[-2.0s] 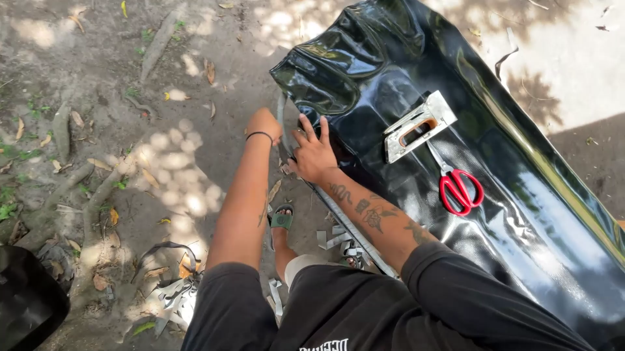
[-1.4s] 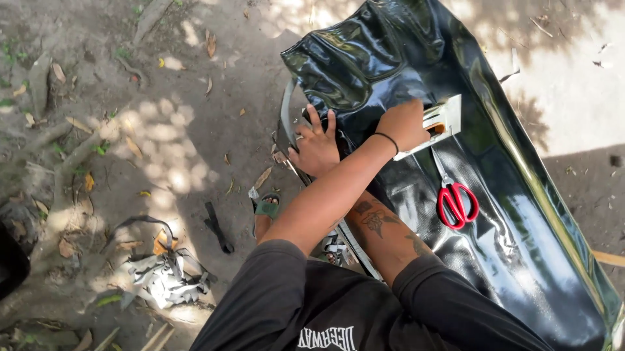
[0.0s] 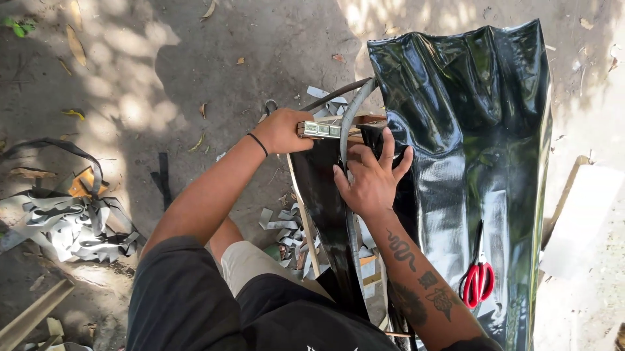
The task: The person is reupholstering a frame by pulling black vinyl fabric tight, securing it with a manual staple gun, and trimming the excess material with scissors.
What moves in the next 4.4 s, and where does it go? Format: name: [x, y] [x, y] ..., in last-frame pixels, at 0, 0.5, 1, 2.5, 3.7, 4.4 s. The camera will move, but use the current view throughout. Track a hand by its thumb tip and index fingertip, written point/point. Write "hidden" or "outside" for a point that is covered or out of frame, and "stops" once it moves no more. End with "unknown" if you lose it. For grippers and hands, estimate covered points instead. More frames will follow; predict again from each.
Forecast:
metal staple gun: [317, 130] [319, 127] [314, 127] [321, 163] [330, 213] [322, 217]
black vinyl side panel: [322, 210] [322, 209] [323, 215] [333, 231] [342, 248] [346, 265]
left hand: [312, 141]/[315, 126] [313, 136]/[320, 118] [312, 140]/[307, 113] [316, 172]/[309, 166] [328, 219]/[318, 209] [337, 236]/[319, 214]
right hand: [336, 166]/[351, 172] [336, 164]/[351, 172] [333, 164]/[351, 169] [343, 196]/[353, 163] [344, 202]/[352, 154] outside

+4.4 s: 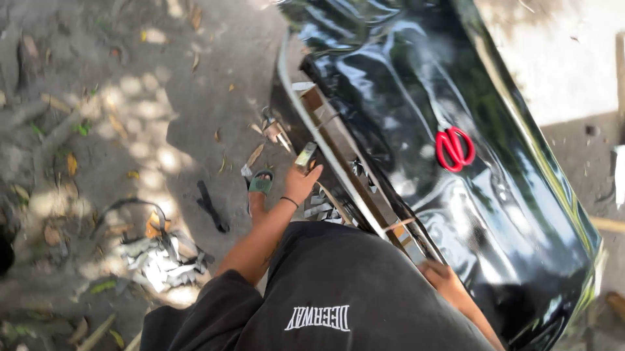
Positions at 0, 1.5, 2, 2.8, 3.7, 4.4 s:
metal staple gun: [306, 157] [291, 206] [286, 229] [308, 166] [315, 170] [309, 222]
black vinyl side panel: [337, 185] [328, 225] [355, 234] [352, 226] [348, 219] [344, 224]
left hand: [321, 166]/[307, 159] [295, 212]/[285, 213] [294, 237]/[294, 231] [310, 179]/[300, 183] [315, 179]/[312, 180] [316, 244]/[308, 234]
right hand: [415, 286]/[413, 282] [358, 336]/[355, 328] [413, 328]/[415, 320] [430, 332]/[442, 341] [436, 329]/[446, 346] [430, 349]/[432, 347]

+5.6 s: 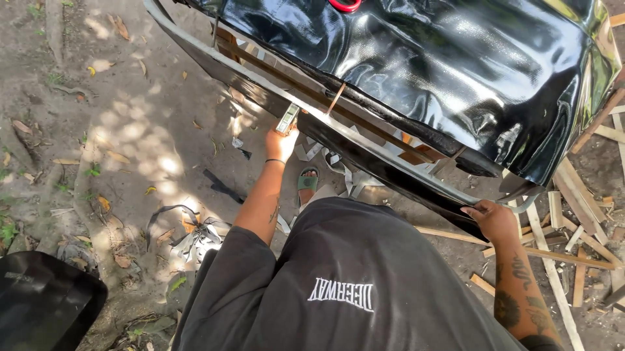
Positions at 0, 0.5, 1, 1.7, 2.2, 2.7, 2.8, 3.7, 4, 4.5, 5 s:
metal staple gun: [288, 118] [290, 119] [287, 118] [303, 150] [321, 149] [326, 146] [326, 146] [328, 161] [351, 205] [353, 194] [357, 173]
black vinyl side panel: [327, 137] [328, 136] [327, 134] [328, 136] [325, 138] [324, 130] [320, 128] [321, 134] [338, 142] [345, 138] [338, 144]
left hand: [294, 127]/[291, 121] [294, 128]/[288, 124] [293, 133]/[287, 142] [312, 163]/[303, 162] [328, 159]/[324, 157] [331, 157]/[331, 154] [331, 156]/[331, 156] [332, 171]/[327, 167] [362, 211]/[346, 211] [366, 202]/[352, 191] [367, 180]/[350, 171]
right hand: [462, 207]/[476, 212] [462, 207]/[475, 214] [463, 208]/[473, 215] [471, 212]/[474, 212] [472, 212]/[476, 212] [472, 212]/[475, 212] [471, 213]/[476, 213] [461, 221]/[468, 214] [467, 216]/[473, 211] [477, 216]/[478, 212] [482, 215]/[486, 212]

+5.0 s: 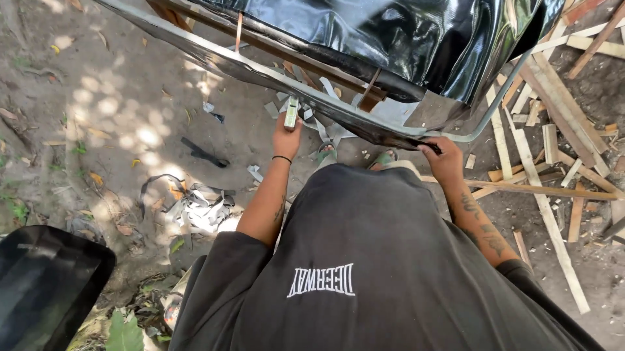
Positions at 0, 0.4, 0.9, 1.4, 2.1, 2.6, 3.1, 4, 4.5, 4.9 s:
metal staple gun: [291, 113] [294, 111] [297, 109] [303, 108] [318, 127] [340, 131] [340, 132] [346, 131] [369, 145] [381, 143]
black vinyl side panel: [264, 83] [267, 84] [268, 82] [269, 83] [265, 86] [273, 84] [275, 79] [274, 88] [300, 102] [305, 99]
left hand: [300, 119]/[286, 112] [301, 117]/[296, 109] [303, 115]/[299, 111] [305, 113]/[302, 116] [320, 140]/[315, 126] [345, 139]/[339, 128] [345, 140]/[342, 132] [350, 135]/[344, 139] [373, 155]/[364, 140] [385, 152]/[377, 142]
right hand: [420, 142]/[424, 139] [425, 150]/[426, 144] [424, 152]/[425, 145] [426, 155]/[425, 148] [421, 162]/[420, 155] [428, 150]/[428, 144] [429, 148]/[428, 142] stops

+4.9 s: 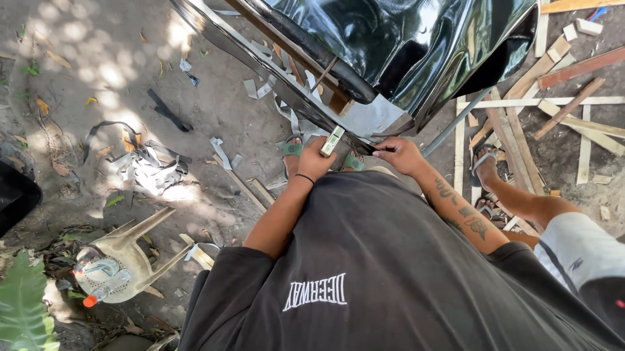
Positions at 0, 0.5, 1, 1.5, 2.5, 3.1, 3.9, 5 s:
metal staple gun: [332, 140] [334, 139] [330, 147] [337, 160] [350, 150] [350, 152] [353, 159] [358, 171]
black vinyl side panel: [264, 73] [264, 70] [267, 85] [258, 81] [261, 84] [260, 91] [266, 100] [266, 105]
left hand: [334, 150]/[329, 139] [334, 144]/[329, 149] [336, 153]/[332, 161] [339, 173]/[336, 159] [351, 159]/[344, 151] [347, 157]/[344, 155] [351, 170]/[346, 152] [362, 182]/[355, 168]

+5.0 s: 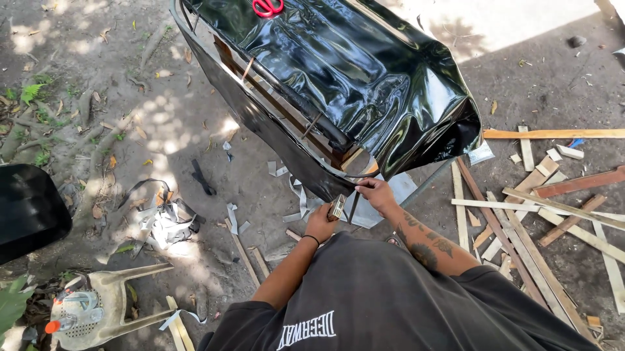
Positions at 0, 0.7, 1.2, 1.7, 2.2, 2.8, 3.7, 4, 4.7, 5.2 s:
metal staple gun: [337, 208] [340, 205] [340, 203] [341, 200] [346, 200] [346, 201] [346, 203] [346, 202] [352, 202] [323, 211]
black vinyl side panel: [264, 132] [263, 126] [261, 124] [258, 119] [261, 124] [260, 125] [262, 127] [262, 128] [279, 147] [269, 141]
left hand: [339, 218]/[334, 206] [340, 215]/[336, 203] [340, 212]/[336, 201] [341, 210]/[337, 199] [343, 207]/[340, 196] [340, 208]/[341, 198] [341, 208]/[341, 202] [341, 207]/[341, 201] [350, 204]/[346, 199] [326, 213]/[323, 219]

